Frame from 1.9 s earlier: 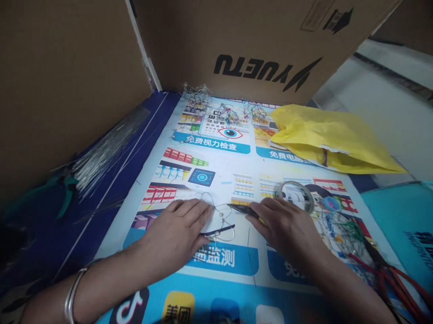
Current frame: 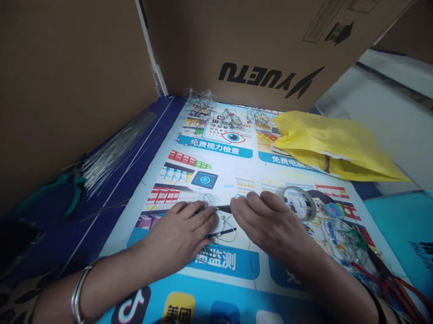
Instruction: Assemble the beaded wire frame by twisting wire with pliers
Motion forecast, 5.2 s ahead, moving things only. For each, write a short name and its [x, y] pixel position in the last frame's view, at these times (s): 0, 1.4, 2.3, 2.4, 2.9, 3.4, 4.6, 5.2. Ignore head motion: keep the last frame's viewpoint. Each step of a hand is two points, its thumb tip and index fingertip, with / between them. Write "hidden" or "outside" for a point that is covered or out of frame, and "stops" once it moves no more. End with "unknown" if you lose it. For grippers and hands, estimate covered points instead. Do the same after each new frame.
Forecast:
yellow-handled needle-nose pliers: [234, 210] [231, 210] [234, 208] [234, 208] [228, 206] [222, 207] [239, 207] [242, 196]
left hand: [212, 239]/[219, 219] [213, 236]/[218, 218] [210, 236]/[217, 218] [210, 236]/[217, 218] [211, 236]/[217, 217] [211, 235]/[214, 218] [210, 234]/[216, 217] [206, 225]/[215, 209]
right hand: [246, 213]/[238, 210] [244, 210]/[243, 218] [244, 207]/[241, 210] [244, 207]/[241, 209] [241, 207]/[240, 212] [234, 210]/[234, 210] [247, 205]/[246, 208] [250, 196]/[244, 191]

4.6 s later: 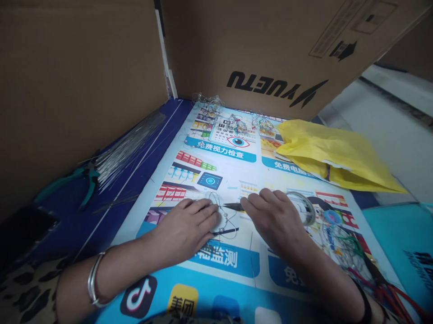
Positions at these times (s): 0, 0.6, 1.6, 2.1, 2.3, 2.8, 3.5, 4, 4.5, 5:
yellow-handled needle-nose pliers: [242, 208] [245, 198] [252, 200] [236, 225] [228, 238] [228, 237] [247, 200] [249, 195] [241, 196] [239, 189]
short thin wire piece: hidden hidden hidden hidden hidden hidden [210, 192] [224, 190] [219, 186] [221, 183]
left hand: [214, 233]/[221, 217] [211, 224]/[220, 209] [182, 228]/[186, 232] [185, 235]/[194, 233] [179, 229]/[181, 233] [160, 204]/[164, 199] [192, 201]/[195, 203] [217, 194]/[219, 196] [211, 191]/[211, 196] [210, 186]/[210, 193]
right hand: [250, 206]/[249, 210] [253, 199]/[248, 193] [260, 201]/[255, 200] [240, 225]/[233, 221] [230, 240]/[223, 234] [228, 239]/[222, 233] [243, 201]/[235, 196] [244, 195]/[242, 198] [237, 198]/[238, 202] [236, 193]/[235, 197]

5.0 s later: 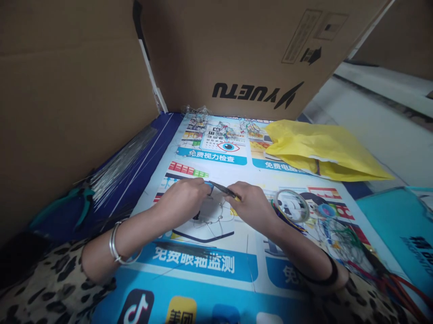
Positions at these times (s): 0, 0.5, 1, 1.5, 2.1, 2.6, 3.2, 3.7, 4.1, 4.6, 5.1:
yellow-handled needle-nose pliers: [230, 193] [235, 187] [235, 190] [234, 191] [235, 189] [233, 193] [229, 197] [229, 200] [229, 200] [233, 205] [235, 194]
short thin wire piece: [212, 189] [218, 190] [220, 196] [221, 197] [221, 195] [217, 189] [212, 194] [211, 196] [210, 195] [211, 194] [207, 186]
left hand: [202, 193]/[202, 200] [214, 192]/[210, 194] [223, 196]/[213, 197] [222, 198]/[214, 199] [225, 195]/[215, 197] [213, 180]/[208, 188] [208, 177]/[204, 184] [208, 180]/[205, 186] [210, 179]/[204, 186] [211, 181]/[207, 189] [208, 179]/[203, 187]
right hand: [227, 197]/[227, 201] [223, 196]/[226, 194] [223, 196]/[227, 195] [222, 197]/[226, 195] [222, 196]/[227, 195] [224, 199]/[223, 197] [236, 197]/[227, 191] [236, 199]/[227, 191] [235, 198]/[227, 191] [226, 208]/[225, 203] [231, 198]/[232, 192]

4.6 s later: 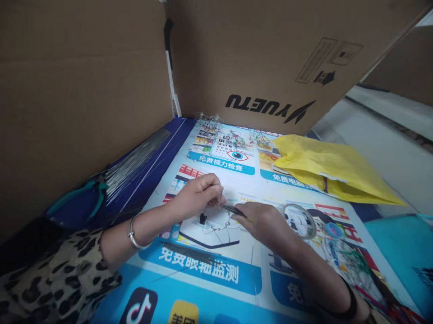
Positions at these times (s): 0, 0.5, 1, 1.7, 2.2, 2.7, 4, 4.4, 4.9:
yellow-handled needle-nose pliers: [240, 213] [244, 203] [232, 212] [231, 212] [235, 217] [241, 210] [241, 205] stops
short thin wire piece: [221, 200] [218, 192] [220, 198] [218, 200] [220, 208] [219, 198] [210, 200] stops
left hand: [224, 187]/[219, 195] [220, 185]/[214, 192] [223, 189]/[218, 193] [225, 190]/[217, 194] [224, 203]/[224, 212] [218, 194]/[216, 199] [209, 194]/[206, 197] stops
right hand: [234, 216]/[233, 211] [239, 206]/[240, 200] [239, 213]/[230, 202] [239, 212]/[230, 203] [236, 218]/[236, 220] [237, 213]/[239, 210] [244, 205]/[240, 198] stops

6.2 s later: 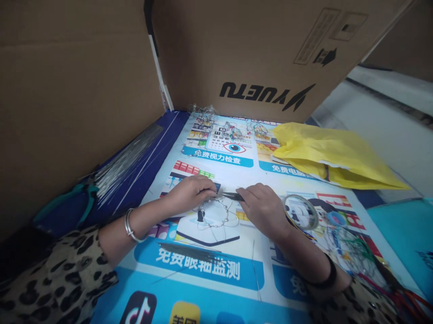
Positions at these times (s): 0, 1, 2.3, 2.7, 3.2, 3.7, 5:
yellow-handled needle-nose pliers: [240, 197] [233, 202] stops
left hand: [216, 192]/[214, 197] [213, 195]/[213, 199] [217, 198]/[213, 202] [214, 197]/[212, 203] [213, 194]/[212, 201] [211, 193]/[214, 200] [207, 196]/[210, 201]
right hand: [242, 197]/[238, 193] [238, 201]/[238, 205] stops

